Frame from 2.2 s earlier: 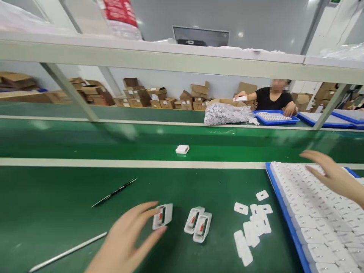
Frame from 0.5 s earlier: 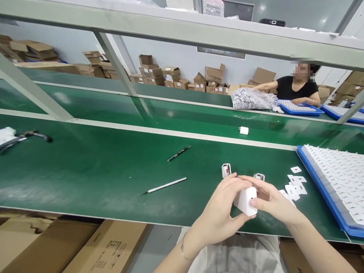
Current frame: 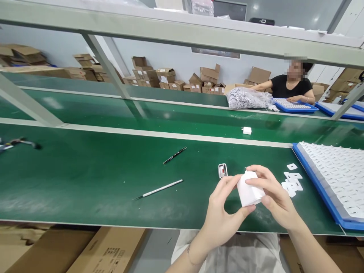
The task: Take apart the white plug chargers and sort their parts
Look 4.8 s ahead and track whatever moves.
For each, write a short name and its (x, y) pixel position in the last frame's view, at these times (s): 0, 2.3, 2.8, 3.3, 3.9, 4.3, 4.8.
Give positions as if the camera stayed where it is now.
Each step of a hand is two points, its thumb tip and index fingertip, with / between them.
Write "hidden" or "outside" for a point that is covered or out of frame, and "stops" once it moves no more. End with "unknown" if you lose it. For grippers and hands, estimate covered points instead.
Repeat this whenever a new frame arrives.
white plug charger: (247, 130) (278, 158) (244, 212) (233, 224) (239, 220) (245, 226) (250, 232)
white charger end cap: (292, 166) (291, 165) (289, 165) (286, 165) (248, 212) (252, 216) (252, 218)
left hand: (255, 204)/(247, 178) (268, 168)/(272, 151) (245, 219)/(242, 192) (246, 233)/(239, 197) (249, 235)/(238, 193) (252, 236)/(237, 197) (250, 237)/(249, 223)
right hand: (262, 199)/(246, 186) (299, 165)/(289, 163) (293, 168)/(286, 164) (288, 168)/(284, 166) (258, 225)/(242, 216) (256, 231)/(244, 210) (260, 231)/(247, 195)

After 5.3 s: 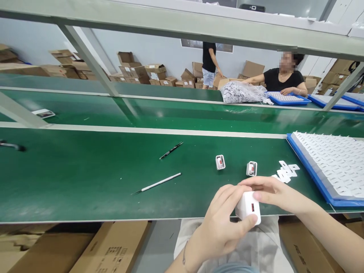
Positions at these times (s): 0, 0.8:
white plug charger: (249, 209) (249, 191)
left hand: (244, 216)/(264, 210) (257, 206)/(246, 180)
right hand: (252, 197)/(238, 184) (256, 205)/(242, 186)

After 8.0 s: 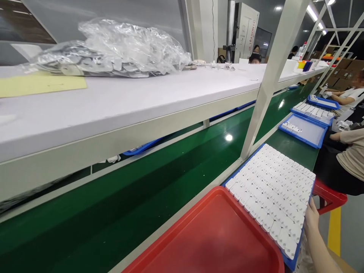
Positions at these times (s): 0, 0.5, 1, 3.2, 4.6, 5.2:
red plastic tray: (213, 243) (231, 237) (255, 229) outside stops

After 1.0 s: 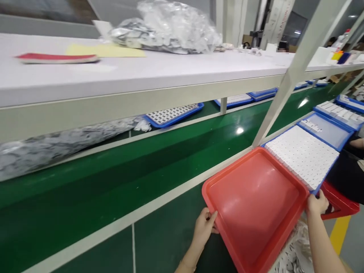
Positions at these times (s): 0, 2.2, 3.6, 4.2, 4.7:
red plastic tray: (256, 205) (189, 268) stops

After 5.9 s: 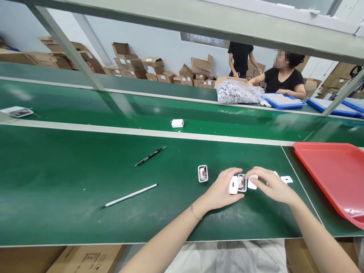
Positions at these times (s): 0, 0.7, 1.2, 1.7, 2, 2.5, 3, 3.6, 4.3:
white plug charger: (177, 123) (177, 123) (177, 123) (177, 123) (177, 123) (177, 123) (177, 123) (177, 123) (242, 131)
white charger end cap: (253, 182) (242, 182) (243, 184) (243, 186) (244, 187) (242, 184) stops
left hand: (241, 196)/(243, 172) (243, 188)/(240, 170) (245, 187)/(239, 169) (247, 188)/(239, 169) (247, 190)/(240, 169) (246, 191)/(240, 171) (245, 191)/(240, 172) (245, 190)/(239, 169) (241, 182)/(241, 176)
right hand: (251, 181)/(244, 180) (241, 177)/(237, 167) (229, 161)/(233, 171) (230, 161)/(234, 170) (230, 160)/(235, 170) (231, 156)/(233, 170) (232, 153)/(234, 169) (227, 159)/(232, 166) (242, 135)/(240, 128)

